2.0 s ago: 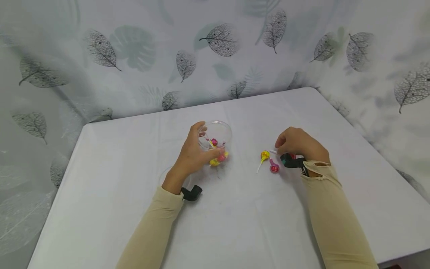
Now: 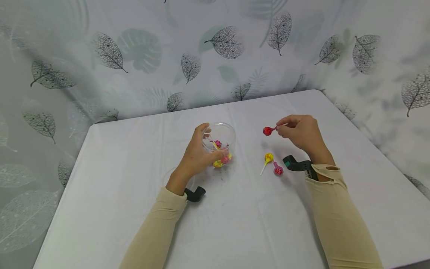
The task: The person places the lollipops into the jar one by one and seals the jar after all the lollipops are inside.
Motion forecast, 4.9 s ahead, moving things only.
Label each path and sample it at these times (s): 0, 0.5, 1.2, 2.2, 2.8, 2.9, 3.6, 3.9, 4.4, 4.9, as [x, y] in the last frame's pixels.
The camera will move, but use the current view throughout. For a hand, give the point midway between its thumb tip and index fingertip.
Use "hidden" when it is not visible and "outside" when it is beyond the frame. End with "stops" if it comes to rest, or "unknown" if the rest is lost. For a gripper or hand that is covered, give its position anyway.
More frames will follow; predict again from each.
red lollipop: [268, 131] [264, 129] [259, 127] [252, 126] [247, 126] [246, 127] [235, 132] [232, 135] [229, 137] [228, 140]
right hand: [279, 126] [276, 123] [273, 122] [268, 122] [263, 123] [262, 123] [250, 129] [247, 131] [244, 134] [242, 135]

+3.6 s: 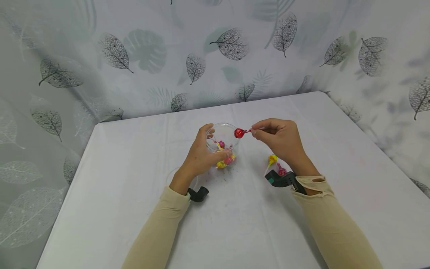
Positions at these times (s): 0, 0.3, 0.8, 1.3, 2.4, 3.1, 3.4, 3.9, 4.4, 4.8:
red lollipop: [240, 133] [237, 135] [234, 138] [233, 140] hidden hidden hidden hidden hidden hidden
yellow lollipop: [272, 160] [272, 160] [272, 160] [272, 160] [272, 160] [273, 155] [272, 155] [271, 151] [266, 144] [264, 139]
right hand: [255, 130] [252, 132] [248, 134] [247, 136] [269, 144] [274, 159] [273, 159] [272, 148] [271, 142] [271, 137]

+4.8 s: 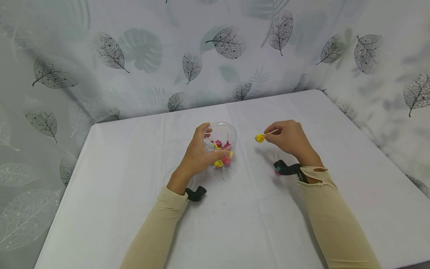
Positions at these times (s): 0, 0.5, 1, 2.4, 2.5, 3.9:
yellow lollipop: [260, 138] [258, 133] [258, 130] [251, 127] [251, 126] [235, 133]
right hand: [268, 135] [267, 130] [265, 128] [261, 123] [260, 124] [246, 132]

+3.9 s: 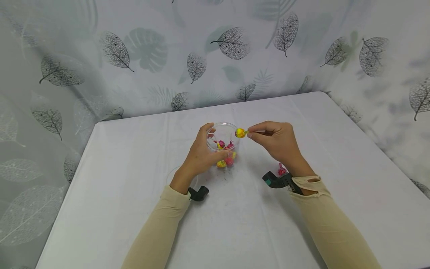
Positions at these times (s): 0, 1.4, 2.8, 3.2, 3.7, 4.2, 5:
pink lollipop: [282, 171] [282, 171] [281, 164] [266, 145] [264, 141] [264, 138] [260, 133]
right hand: [250, 132] [244, 138] [281, 151] [279, 143] [276, 136] [276, 131] [275, 126]

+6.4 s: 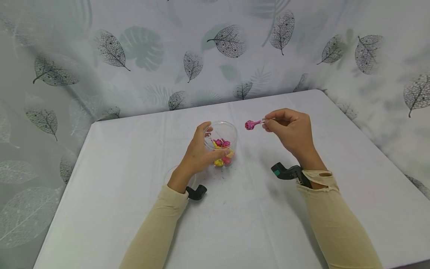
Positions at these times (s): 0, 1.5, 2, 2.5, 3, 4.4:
pink lollipop: [250, 125] [240, 129] [235, 133] [229, 138] [227, 140] hidden
left hand: [221, 135] [221, 135] [221, 135] [221, 135] [221, 136] [192, 176]
right hand: [268, 119] [258, 124] [253, 127] [246, 132] [242, 134] [245, 124]

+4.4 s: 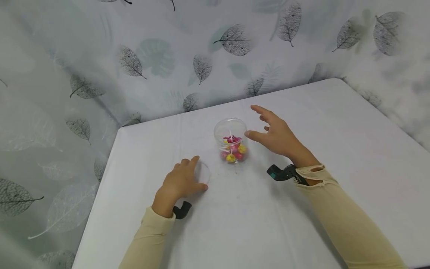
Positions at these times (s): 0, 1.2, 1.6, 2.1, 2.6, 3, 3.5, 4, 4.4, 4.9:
clear plastic jar lid: [197, 174] [196, 154] [197, 148] [193, 145] [190, 142] [196, 136] [200, 134] [211, 134] [217, 133] [225, 131]
left hand: [204, 172] [203, 152] [205, 146] [198, 144] [192, 141] [197, 139] [202, 137] [213, 133] [218, 133] [224, 131]
right hand: [250, 119] [242, 131] stops

